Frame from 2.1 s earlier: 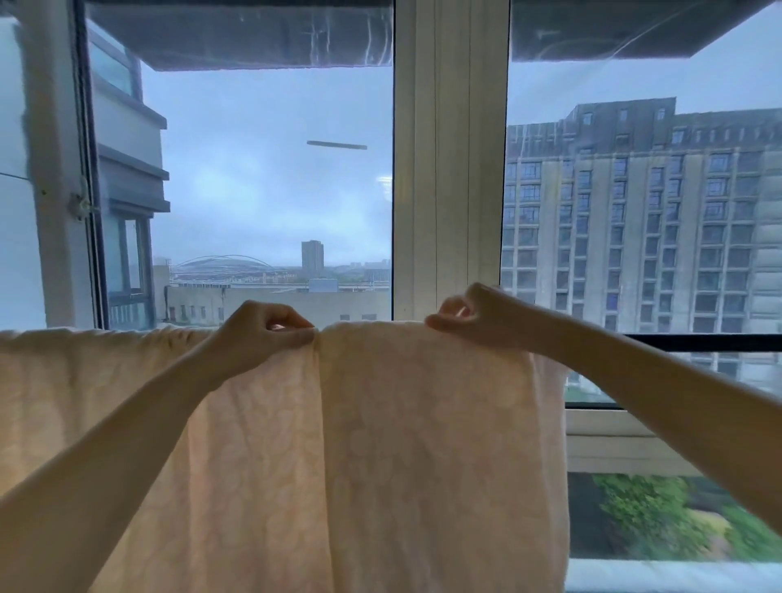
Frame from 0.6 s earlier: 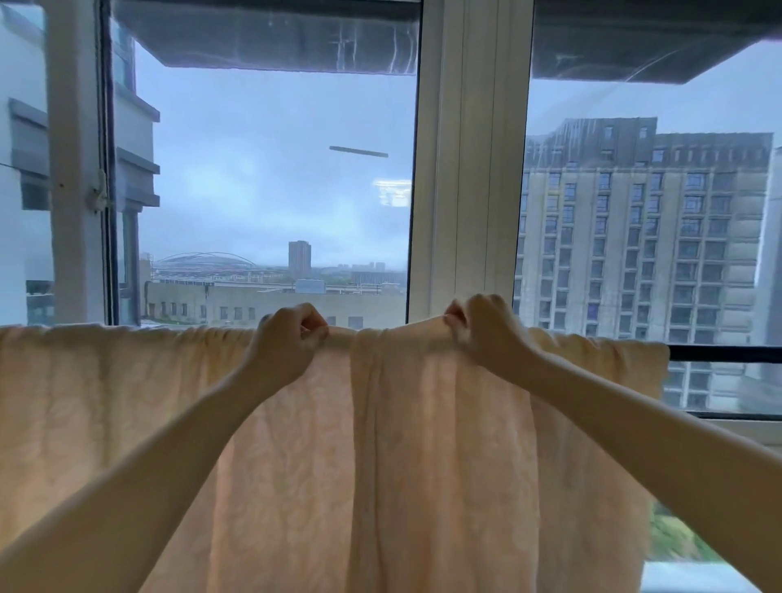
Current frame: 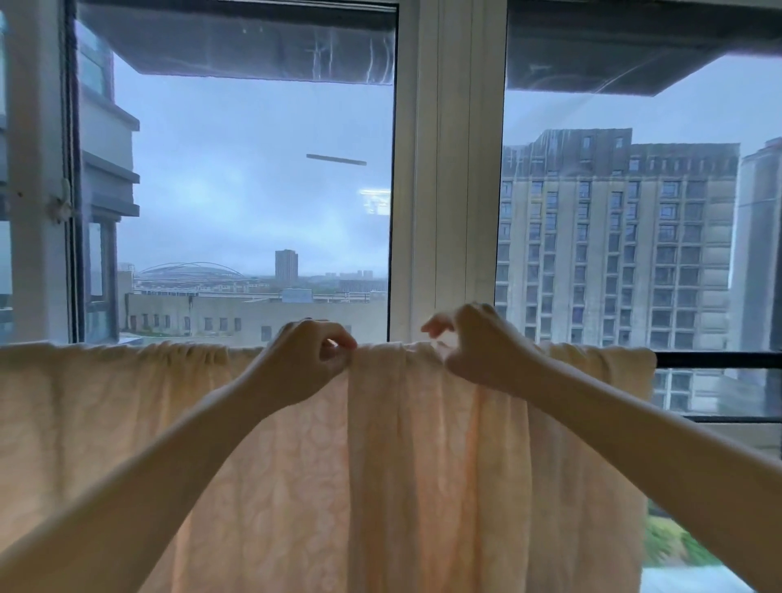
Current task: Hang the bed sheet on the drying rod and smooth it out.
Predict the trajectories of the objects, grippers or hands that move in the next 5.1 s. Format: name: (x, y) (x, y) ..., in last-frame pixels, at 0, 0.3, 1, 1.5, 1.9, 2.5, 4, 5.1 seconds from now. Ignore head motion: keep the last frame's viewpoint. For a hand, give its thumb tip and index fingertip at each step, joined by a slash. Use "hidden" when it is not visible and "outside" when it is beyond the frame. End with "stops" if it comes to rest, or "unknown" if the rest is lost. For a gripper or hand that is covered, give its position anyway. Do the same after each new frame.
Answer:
peach bed sheet with navy trim: (342, 471) (337, 472) (343, 468) (376, 467) (450, 439) (507, 448) (531, 438) (548, 469)
left hand: (352, 352)/(358, 346) (345, 350)/(345, 349) (369, 347)/(378, 339) (423, 351)/(410, 349) (417, 339)/(418, 343) (535, 342)/(539, 337) (579, 340)/(575, 350) (628, 353)/(619, 340)
right hand: (434, 340)/(422, 323) (404, 344)/(402, 342) (462, 335)/(461, 339) (473, 354)/(475, 342) (515, 329)/(512, 334) (561, 332)/(561, 334) (616, 350)/(605, 343) (649, 350)/(644, 344)

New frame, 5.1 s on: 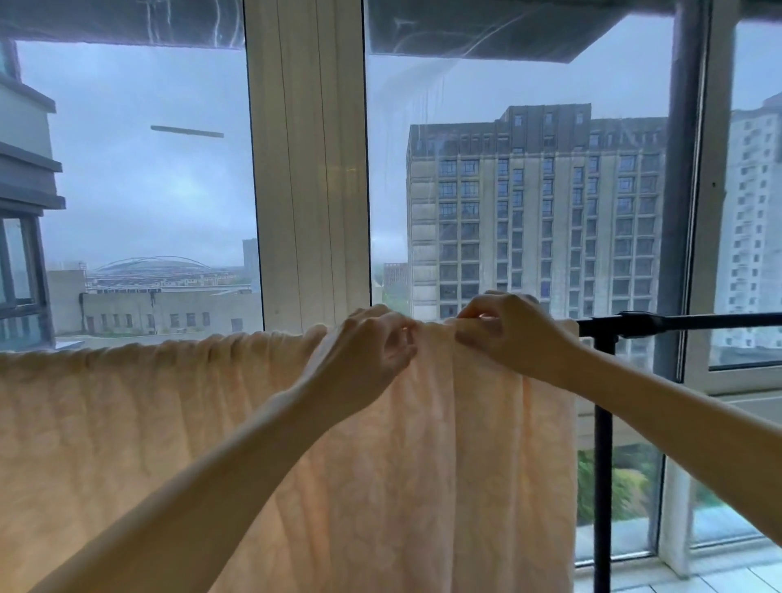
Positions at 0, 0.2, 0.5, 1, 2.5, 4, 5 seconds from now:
peach bed sheet with navy trim: (324, 471) (343, 462) (391, 453) (480, 448) (527, 448) (473, 452) (458, 456)
left hand: (419, 334)/(419, 320) (422, 327)/(412, 322) (410, 310)/(413, 321) (428, 303)/(428, 305) (531, 302)/(532, 305) (525, 307)/(527, 319) (524, 305)/(519, 310)
right hand: (454, 328)/(454, 322) (460, 312)/(455, 317) (524, 265)/(515, 268) (599, 305)/(596, 314) (677, 327)/(672, 311) (560, 272)/(530, 252) (544, 310)/(551, 320)

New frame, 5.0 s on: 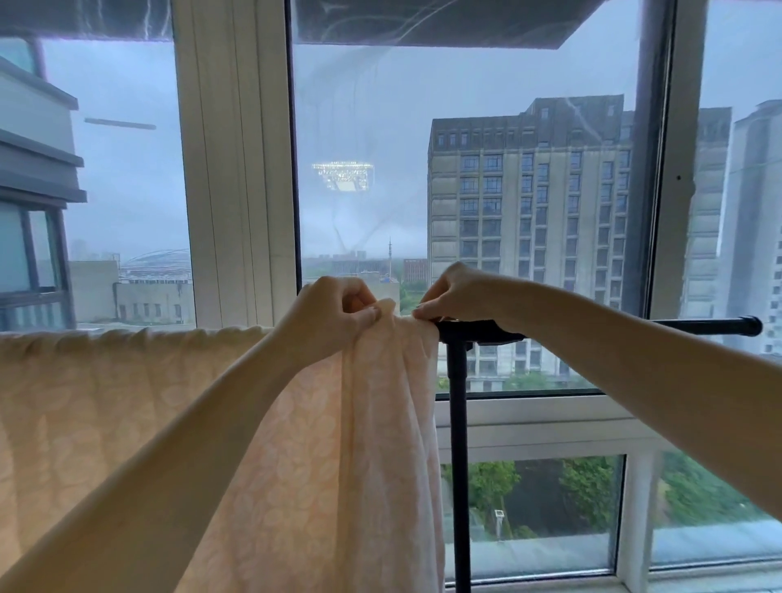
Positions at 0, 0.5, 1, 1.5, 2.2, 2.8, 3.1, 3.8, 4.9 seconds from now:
peach bed sheet with navy trim: (281, 465) (325, 446) (412, 446) (478, 471) (493, 450) (520, 459) (509, 456) (506, 455) (471, 460)
left hand: (385, 306)/(380, 311) (400, 299)/(389, 308) (385, 314)/(385, 317) (525, 323)/(522, 318) (446, 274)/(445, 276) (624, 329)/(621, 320) (600, 323)/(602, 320) (576, 316)/(586, 317) (524, 304)/(537, 306)
right hand: (408, 312)/(415, 322) (484, 249)/(474, 258) (658, 244)/(657, 261) (656, 305)/(642, 303) (679, 259)/(678, 256) (663, 314)/(640, 299) (630, 334)/(611, 307) (627, 344)/(630, 325) (673, 272)/(677, 272)

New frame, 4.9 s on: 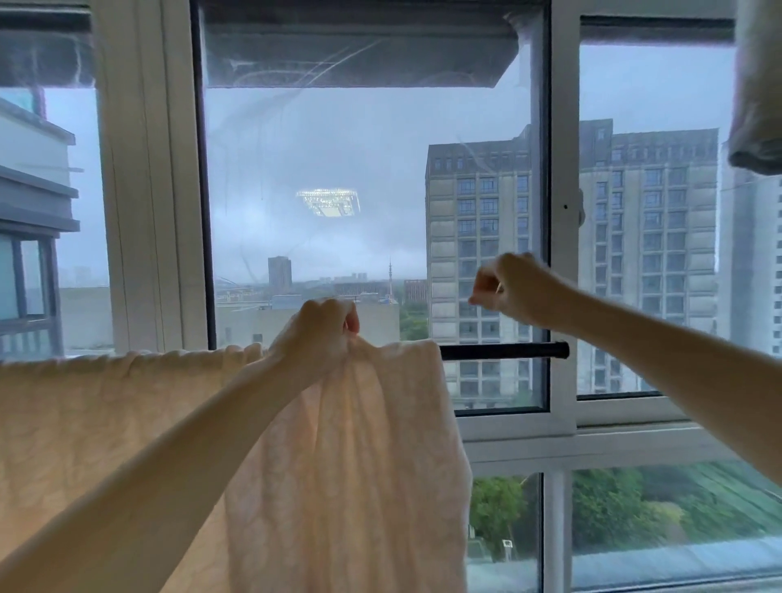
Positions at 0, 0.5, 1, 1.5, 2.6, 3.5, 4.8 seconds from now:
peach bed sheet with navy trim: (269, 477) (225, 453) (251, 508) (272, 496) (367, 459) (392, 469) (410, 483)
left hand: (347, 330)/(357, 332) (460, 360)/(429, 343) (376, 313)/(378, 325) (410, 328)/(396, 334) (534, 345)/(510, 347) (526, 341)/(531, 353) (573, 373)/(554, 371)
right hand: (473, 300)/(480, 299) (409, 336)/(403, 338) (397, 292)/(402, 298) (432, 338)/(428, 323) (513, 342)/(513, 351) (509, 357)/(503, 360) (535, 355)/(513, 360)

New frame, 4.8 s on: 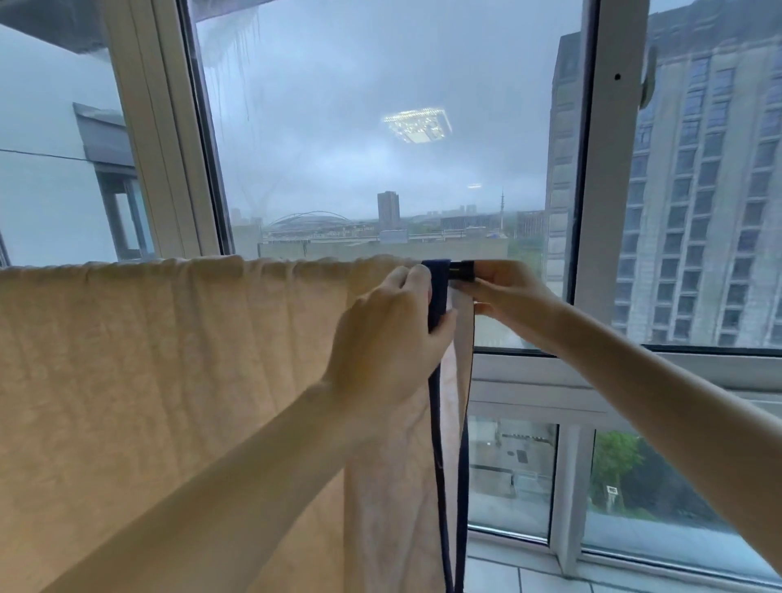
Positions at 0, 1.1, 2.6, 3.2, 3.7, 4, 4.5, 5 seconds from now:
peach bed sheet with navy trim: (220, 397) (241, 458) (215, 472) (219, 471) (259, 461) (183, 438) (196, 421) (177, 385)
left hand: (462, 303)/(437, 298) (407, 439)/(400, 464) (388, 505)/(384, 515) (365, 489)/(364, 494) (262, 416)/(242, 412) (273, 449)/(264, 457) (289, 457)/(264, 471) (219, 263)/(228, 249)
right hand: (449, 280)/(443, 287) (432, 426)/(428, 436) (424, 493)/(422, 506) (443, 483)/(454, 458) (355, 434)/(409, 400) (394, 417)/(402, 419) (395, 432)/(417, 426) (335, 285)/(362, 269)

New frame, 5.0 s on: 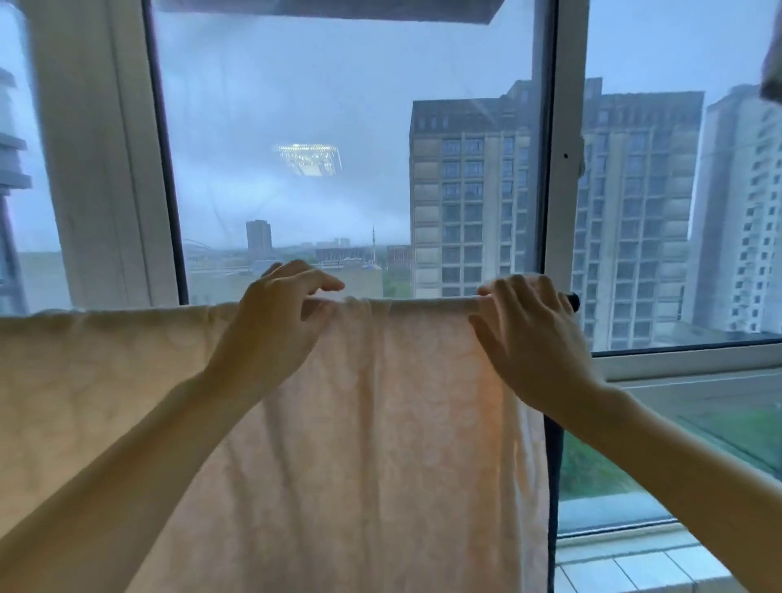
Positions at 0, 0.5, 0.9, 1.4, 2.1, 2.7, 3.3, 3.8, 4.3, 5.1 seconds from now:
peach bed sheet with navy trim: (293, 446) (282, 429) (320, 417) (239, 438) (99, 475) (160, 459) (193, 428) (238, 442) (282, 437) (255, 450)
left hand: (331, 300)/(340, 285) (321, 288)/(325, 292) (412, 260)/(417, 265) (240, 289)/(249, 294) (0, 311)/(10, 317) (192, 281)/(200, 292) (187, 275)/(197, 283) (324, 284)/(338, 297) (331, 270)/(337, 286) (309, 284)/(300, 306)
right hand: (473, 318)/(487, 302) (417, 281)/(408, 280) (471, 275)/(462, 281) (329, 282)/(324, 284) (188, 295)/(191, 303) (299, 281)/(299, 289) (371, 259)/(371, 264) (461, 288)/(446, 283) (487, 294)/(480, 297) (422, 272)/(429, 284)

